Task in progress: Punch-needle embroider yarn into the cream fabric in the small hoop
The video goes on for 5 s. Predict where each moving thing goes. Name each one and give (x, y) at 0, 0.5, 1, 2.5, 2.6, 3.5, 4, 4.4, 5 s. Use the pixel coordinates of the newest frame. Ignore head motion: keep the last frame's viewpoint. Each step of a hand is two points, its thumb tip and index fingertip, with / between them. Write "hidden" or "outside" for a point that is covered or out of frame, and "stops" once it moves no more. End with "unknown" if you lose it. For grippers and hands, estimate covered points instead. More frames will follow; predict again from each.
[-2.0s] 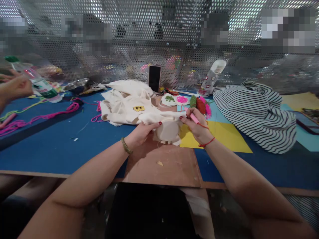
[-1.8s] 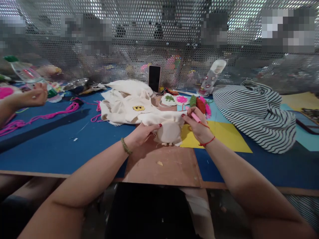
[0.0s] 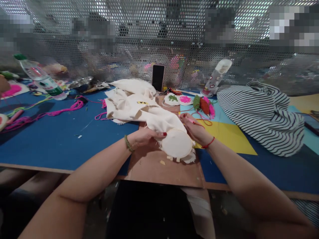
small embroidery hoop: (177, 144) (174, 137) (171, 135) (176, 129) (175, 129) (172, 128) (172, 128) (172, 128) (173, 132)
pink punch needle: (185, 119) (199, 114) (198, 119) (191, 117) (186, 120) (190, 120) (192, 121) (195, 118) (190, 120)
left hand: (168, 136)/(170, 132) (168, 130)/(168, 126) (164, 127)/(162, 125) (171, 131)/(171, 127) (172, 131)/(172, 125) (166, 131)/(166, 126) (166, 130)/(165, 125) (167, 129)/(164, 125) (169, 134)/(168, 128)
right hand: (181, 116)/(182, 120) (186, 113)/(192, 113) (187, 115)/(185, 116) (175, 126)/(181, 117) (173, 127)/(178, 117) (181, 119)/(178, 116) (182, 117)/(177, 116) (185, 115)/(184, 113) (180, 118)/(178, 116)

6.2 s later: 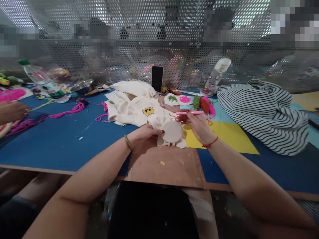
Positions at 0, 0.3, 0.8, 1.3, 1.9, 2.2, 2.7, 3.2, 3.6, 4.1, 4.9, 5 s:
right hand: (186, 110)/(180, 113) (188, 110)/(181, 114) (181, 114)/(178, 117) stops

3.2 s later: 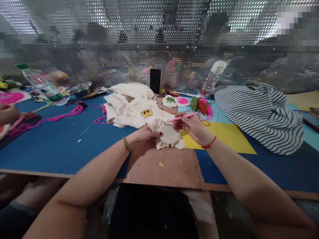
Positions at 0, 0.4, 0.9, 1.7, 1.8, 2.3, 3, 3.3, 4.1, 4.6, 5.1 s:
small embroidery hoop: (170, 134) (170, 134) (170, 134) (170, 134) (170, 134) (170, 134) (170, 133) (168, 141) stops
pink punch needle: (184, 117) (184, 117) (184, 117) (184, 117) (184, 117) (190, 114) (184, 119) (182, 121) (181, 123) stops
left hand: (165, 135)/(165, 131) (165, 135)/(165, 132) (164, 135)/(165, 131) (166, 135)/(166, 131) (166, 135)/(166, 131) (165, 135)/(165, 132) (165, 135)/(163, 136) (139, 109)/(136, 117) (148, 114)/(145, 111) (154, 116)/(152, 112) (159, 123)/(158, 118)
right hand: (179, 116)/(176, 118) (179, 116)/(176, 118) (179, 117)/(175, 118) (179, 116)/(175, 120) (179, 116)/(175, 120) (183, 113)/(182, 117) (182, 113)/(180, 122) (178, 116)/(178, 124) (177, 118)/(176, 125) (175, 121)/(173, 126) (174, 121)/(178, 128)

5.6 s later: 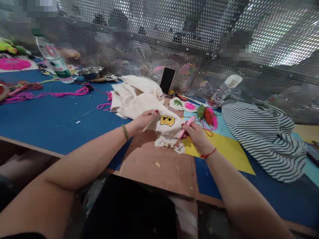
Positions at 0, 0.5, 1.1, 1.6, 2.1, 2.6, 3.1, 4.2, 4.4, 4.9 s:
pink punch needle: (185, 128) (185, 128) (185, 128) (185, 127) (185, 127) (187, 126) (187, 126) (190, 123) (189, 123) (187, 124)
left hand: (160, 112)/(162, 114) (160, 110)/(162, 113) (156, 108)/(161, 112) stops
right hand: (178, 125)/(183, 132) (178, 124)/(183, 132) (179, 124)/(183, 131) (178, 123)/(182, 131) (178, 123)/(182, 130) (179, 122)/(183, 130) (180, 123)/(183, 130) (183, 119)/(180, 128) (182, 119)/(179, 128) (180, 121)/(177, 130)

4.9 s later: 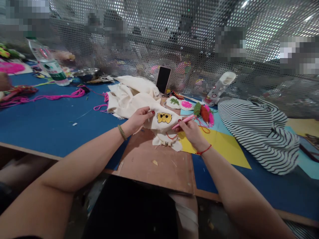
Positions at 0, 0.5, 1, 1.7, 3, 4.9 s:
long magenta yarn bundle: (74, 95) (74, 95) (74, 95) (74, 95) (74, 95) (55, 79)
left hand: (158, 114)/(157, 112) (158, 114)/(157, 112) (158, 113)/(157, 112) (157, 114)/(157, 113) (157, 114)/(158, 112) (87, 81)/(92, 82)

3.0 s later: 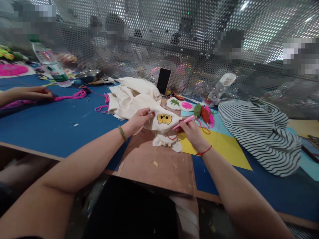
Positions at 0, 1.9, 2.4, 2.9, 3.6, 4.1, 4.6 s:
long magenta yarn bundle: (75, 96) (58, 81) (11, 102) stops
small magenta yarn tangle: (104, 105) (104, 105) (100, 107) (101, 109) (82, 119) hidden hidden
left hand: (158, 115)/(158, 113) (89, 82)/(93, 83) (100, 100)/(101, 100) (101, 113)/(101, 111) (80, 118)/(79, 119) (114, 119)/(110, 118) unknown

